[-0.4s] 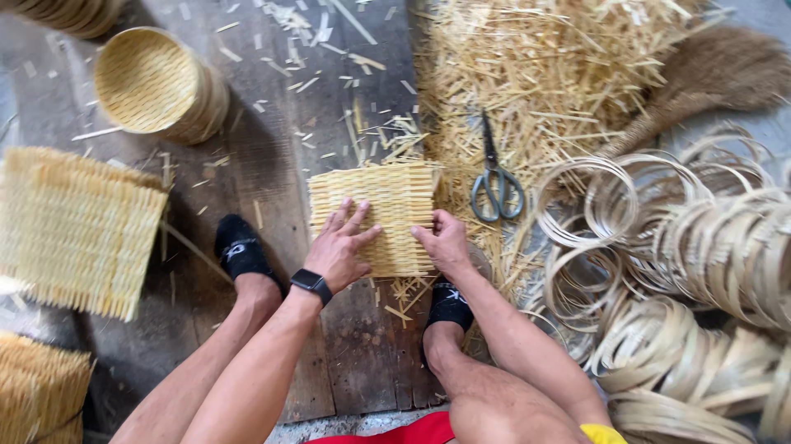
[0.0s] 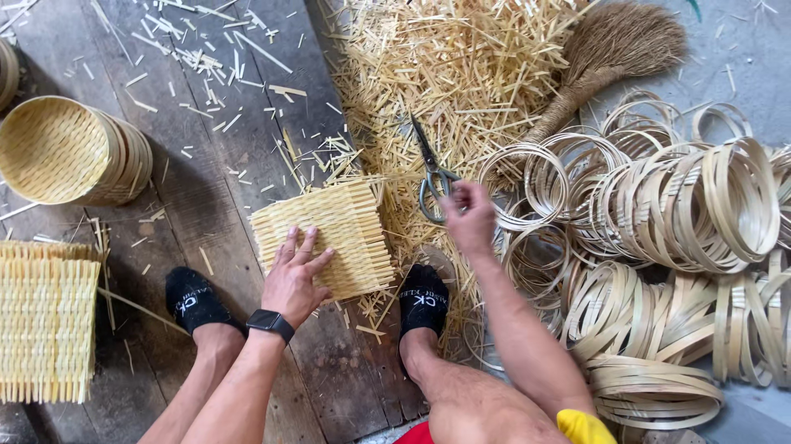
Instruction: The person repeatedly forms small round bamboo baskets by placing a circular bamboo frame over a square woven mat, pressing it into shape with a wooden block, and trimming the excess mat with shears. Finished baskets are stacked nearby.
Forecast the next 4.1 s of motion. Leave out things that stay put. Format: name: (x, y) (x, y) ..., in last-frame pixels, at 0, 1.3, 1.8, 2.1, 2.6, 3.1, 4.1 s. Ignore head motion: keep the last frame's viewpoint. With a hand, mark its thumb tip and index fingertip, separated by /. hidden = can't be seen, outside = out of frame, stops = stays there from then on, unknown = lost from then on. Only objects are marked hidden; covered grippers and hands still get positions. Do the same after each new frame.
circular bamboo frame: hidden outside outside outside outside (718, 206) (409, 283)
left hand: (328, 294)/(335, 248) (330, 292)/(332, 245) (330, 288)/(330, 243) (333, 284)/(335, 235) (336, 273)/(339, 225) (342, 266)/(337, 216) (318, 186)/(346, 213)
right hand: (443, 199)/(455, 187) (747, 202)/(770, 199) (747, 227)/(761, 224) (786, 218)/outside (781, 199)/(782, 214) outside (367, 219)/(360, 201)

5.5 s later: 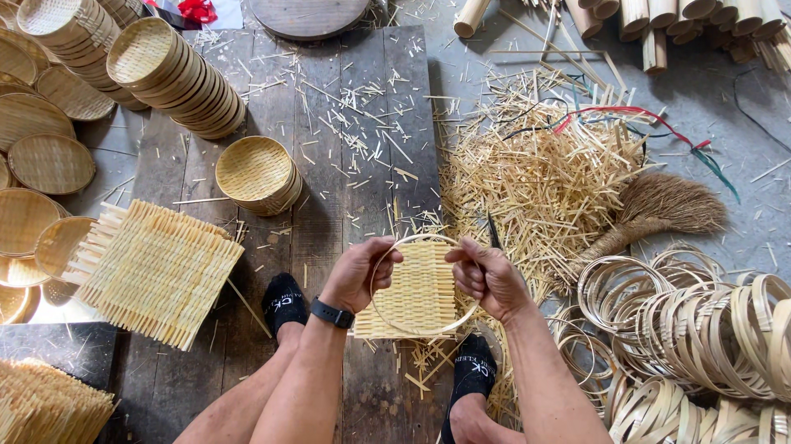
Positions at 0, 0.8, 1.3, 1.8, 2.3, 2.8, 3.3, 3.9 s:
circular bamboo frame: (426, 285) (403, 293) (400, 299) (398, 298) (400, 297) (402, 296) (410, 305) (406, 309)
left hand: (384, 237)/(386, 250) (366, 283)/(361, 281) (363, 291)/(359, 284) (362, 288)/(358, 285) (365, 287)/(360, 285) (367, 288)/(360, 286) (400, 264)/(402, 256) (400, 270)/(400, 268)
right hand: (470, 239)/(451, 257) (437, 285)/(441, 278) (434, 289)/(436, 282) (431, 286)/(434, 280) (432, 286)/(435, 280) (432, 286)/(437, 280) (396, 347)/(397, 283) (406, 274)/(412, 266)

